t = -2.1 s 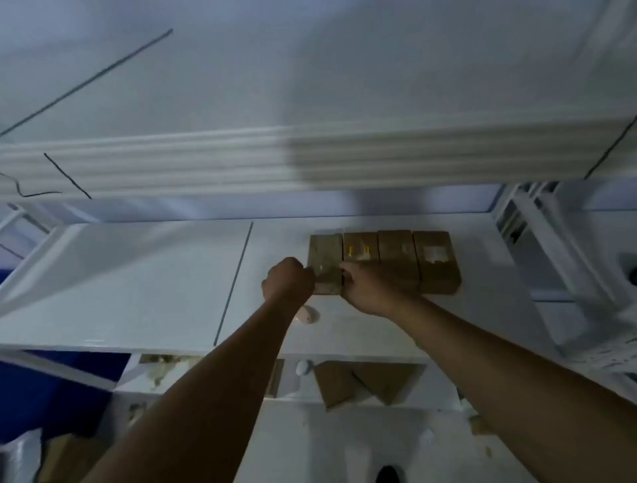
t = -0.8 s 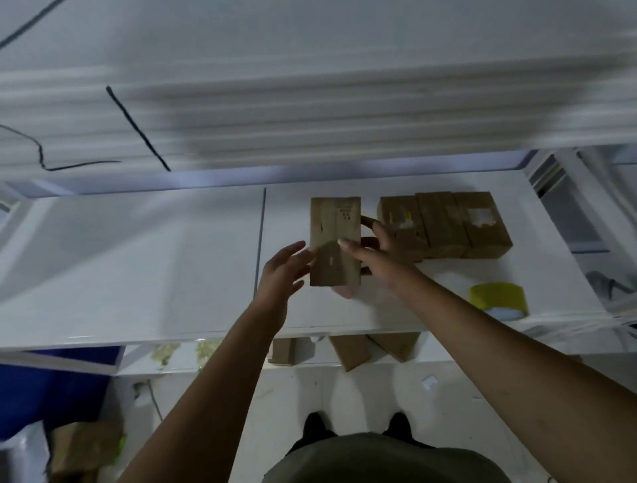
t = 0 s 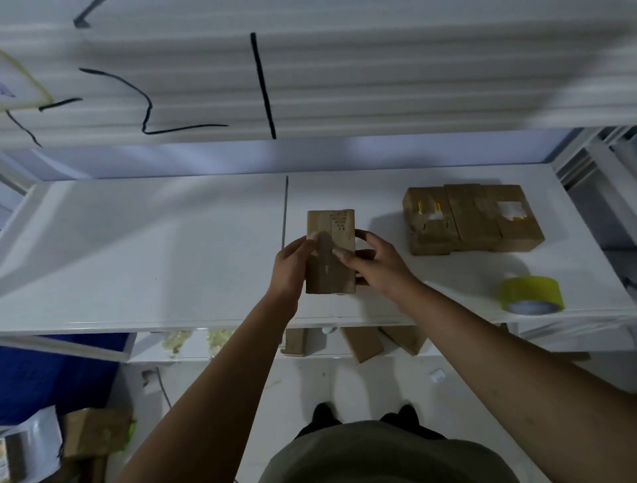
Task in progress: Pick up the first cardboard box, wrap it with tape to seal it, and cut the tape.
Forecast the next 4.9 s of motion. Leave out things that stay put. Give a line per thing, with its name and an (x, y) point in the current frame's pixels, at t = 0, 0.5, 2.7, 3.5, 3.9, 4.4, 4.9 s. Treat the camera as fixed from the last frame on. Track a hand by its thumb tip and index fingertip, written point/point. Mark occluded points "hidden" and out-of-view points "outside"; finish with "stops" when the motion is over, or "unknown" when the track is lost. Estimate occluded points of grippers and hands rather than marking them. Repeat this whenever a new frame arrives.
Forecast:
small cardboard box with shipping label: (330, 251) (319, 259) (328, 263) (328, 263) (328, 263) (335, 264) (339, 252)
yellow tape roll: (532, 295) (532, 295) (576, 212) (393, 251) (383, 262) (373, 257) (380, 243)
left hand: (312, 234)/(319, 235) (309, 265)/(311, 253) (416, 273)/(424, 270) (280, 254)/(282, 256) (298, 260)/(290, 255) (328, 251)/(319, 252) (336, 243)/(327, 243)
right hand: (335, 250)/(345, 231) (325, 262)/(334, 254) (563, 191)/(600, 205) (365, 240)/(404, 243) (358, 257)/(384, 257) (346, 251)/(375, 252) (352, 236)/(380, 240)

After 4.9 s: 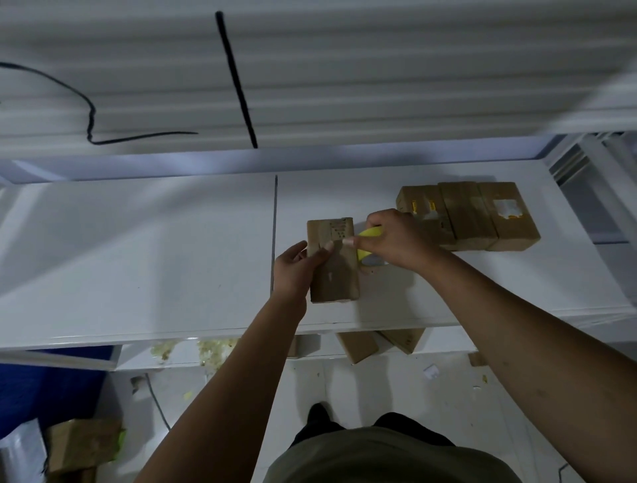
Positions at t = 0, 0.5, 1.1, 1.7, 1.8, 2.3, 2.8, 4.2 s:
small cardboard box with shipping label: (332, 260) (301, 255) (318, 233) (318, 233) (318, 233) (318, 233) (325, 254) (304, 275)
yellow tape roll: (374, 246) (371, 246) (367, 237) (369, 238) (367, 238) (386, 237) (378, 260) (375, 280)
small pink oval cutter: (367, 271) (367, 271) (367, 271) (356, 244) (353, 245) (369, 222) hidden (302, 243)
left hand: (329, 247)/(319, 246) (296, 235)/(287, 240) (348, 280)/(317, 265) (339, 267)/(347, 276) (336, 267)/(344, 276) (343, 265)/(339, 275) (315, 227)/(309, 232) (318, 253)/(315, 237)
right hand: (346, 239)/(375, 243) (350, 227)/(366, 240) (346, 220)/(365, 234) (344, 224)/(370, 232) (343, 222)/(364, 236) (357, 218)/(380, 230) (363, 246)/(369, 252) (347, 222)/(336, 242)

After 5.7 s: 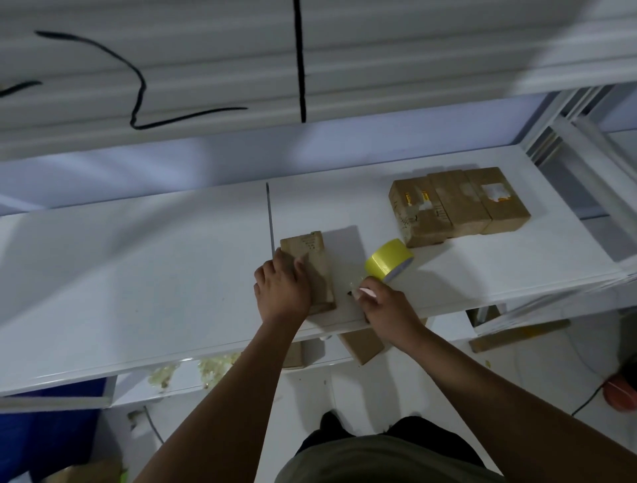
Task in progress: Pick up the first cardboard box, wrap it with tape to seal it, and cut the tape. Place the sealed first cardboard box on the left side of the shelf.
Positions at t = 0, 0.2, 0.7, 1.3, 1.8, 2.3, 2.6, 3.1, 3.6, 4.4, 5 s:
small cardboard box with shipping label: (308, 272) (297, 275) (297, 270) (299, 277) (345, 272) (351, 280) (343, 290) (300, 260) stops
yellow tape roll: (389, 261) (389, 261) (389, 261) (389, 261) (389, 261) (389, 261) (389, 261) (389, 261) (394, 254) (345, 176) (350, 231)
small pink oval cutter: (364, 293) (367, 297) (458, 262) (440, 269) stops
left hand: (297, 259)/(280, 253) (276, 264)/(264, 237) (323, 265)/(284, 243) (326, 271)/(274, 256) (324, 253)/(329, 244) (326, 256)/(339, 249) (316, 269)/(324, 260) (282, 251)/(277, 252) (363, 282)/(370, 244) (283, 266)/(289, 267) (266, 252)/(267, 252)
right hand: (355, 293)/(361, 297) (359, 294)/(355, 297) (451, 257)/(455, 259) (390, 264)/(402, 251) (345, 259)/(345, 244) (368, 267)/(353, 259) (351, 281)/(347, 267) (379, 241)/(377, 229) (381, 272)/(389, 259) (358, 222)/(379, 230) (328, 236)/(351, 235)

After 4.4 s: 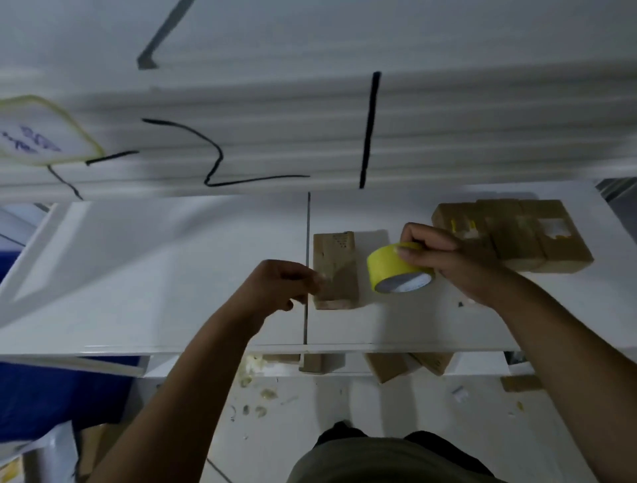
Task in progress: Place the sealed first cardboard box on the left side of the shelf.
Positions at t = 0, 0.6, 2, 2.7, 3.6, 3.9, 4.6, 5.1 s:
small cardboard box with shipping label: (335, 270) (335, 270) (329, 280) (315, 290) (338, 310) (321, 307) (338, 309) (287, 291)
yellow tape roll: (400, 269) (394, 271) (394, 303) (370, 302) (396, 317) (381, 316) (395, 311) (417, 297)
left hand: (316, 281)/(321, 283) (300, 262)/(302, 261) (296, 275)/(334, 282) (313, 277)/(313, 272) (334, 275)/(327, 272) (328, 288)/(326, 285) (328, 272)/(338, 280) (289, 271)/(302, 283)
right hand: (397, 251)/(419, 260) (364, 254)/(387, 256) (370, 272)/(405, 295) (366, 267)/(368, 285) (359, 294)/(394, 309) (388, 290)/(418, 319) (363, 293)/(411, 317) (380, 284)/(425, 293)

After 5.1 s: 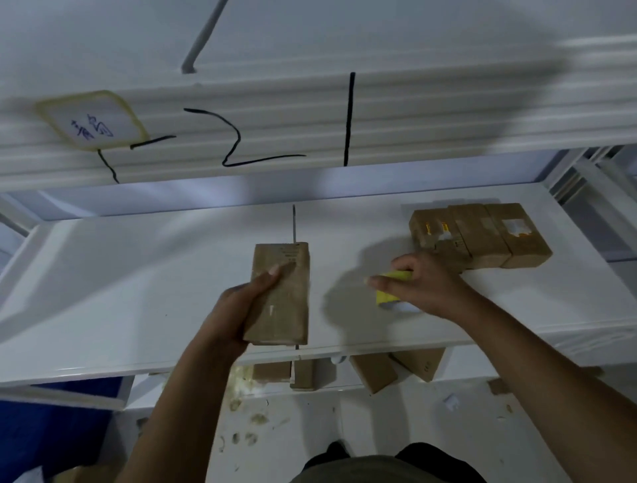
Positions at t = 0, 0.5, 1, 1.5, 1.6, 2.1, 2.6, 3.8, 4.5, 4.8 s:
small cardboard box with shipping label: (279, 294) (314, 279) (310, 285) (308, 284) (307, 284) (308, 284) (306, 281) (299, 290) (313, 277) (339, 282)
yellow tape roll: (400, 290) (386, 275) (376, 265) stops
small pink oval cutter: (459, 294) (459, 294) (459, 294) (468, 291) (469, 293) (373, 273) (345, 307) (336, 291) hidden hidden
left hand: (280, 272)/(292, 286) (307, 255)/(298, 272) (307, 259)/(291, 270) (306, 263)/(291, 272) (306, 263)/(291, 273) (306, 262)/(292, 272) (299, 260)/(290, 272) (289, 268)/(280, 278) (299, 258)/(293, 254) (331, 261)/(313, 252)
right hand: (366, 279)/(407, 286) (375, 274)/(393, 259) (455, 265)/(455, 272) (451, 304)/(459, 289) (451, 299)/(464, 294) (366, 275)/(366, 279) (349, 309)/(353, 310) (337, 292)/(348, 301) (333, 268)/(338, 264) (371, 263)/(378, 264)

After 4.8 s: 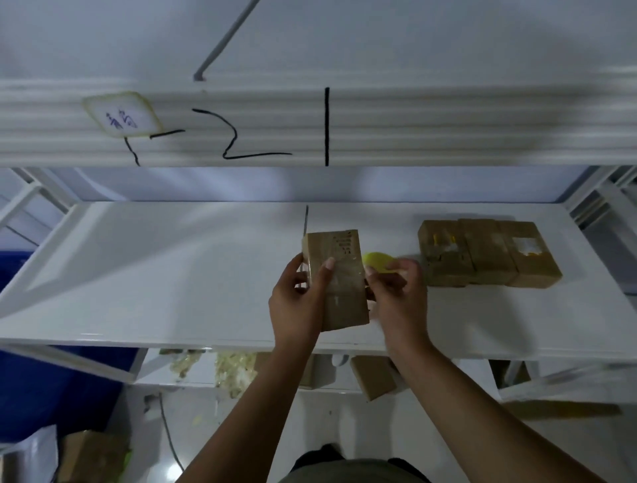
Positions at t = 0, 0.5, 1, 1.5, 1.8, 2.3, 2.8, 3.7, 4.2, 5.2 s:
small cardboard box with shipping label: (335, 279) (350, 315) (382, 340) (368, 341) (329, 334) (214, 330) (144, 312) (33, 256) (44, 241) (47, 233)
left hand: (329, 257)/(315, 248) (343, 290)/(332, 291) (362, 314)/(367, 306) (383, 338)/(388, 329) (283, 320)/(323, 317) (181, 341)/(212, 325) (120, 326)/(128, 308) (6, 272)/(19, 267) (21, 259)/(32, 249) (30, 251)/(30, 240)
right hand: (369, 265)/(376, 266) (368, 302)/(386, 324) (397, 334)/(380, 311) (367, 388)/(391, 324) (352, 356)/(352, 306) (211, 389)/(246, 307) (143, 334)/(171, 291) (32, 270)/(65, 247) (43, 256)/(57, 243) (44, 244)/(81, 228)

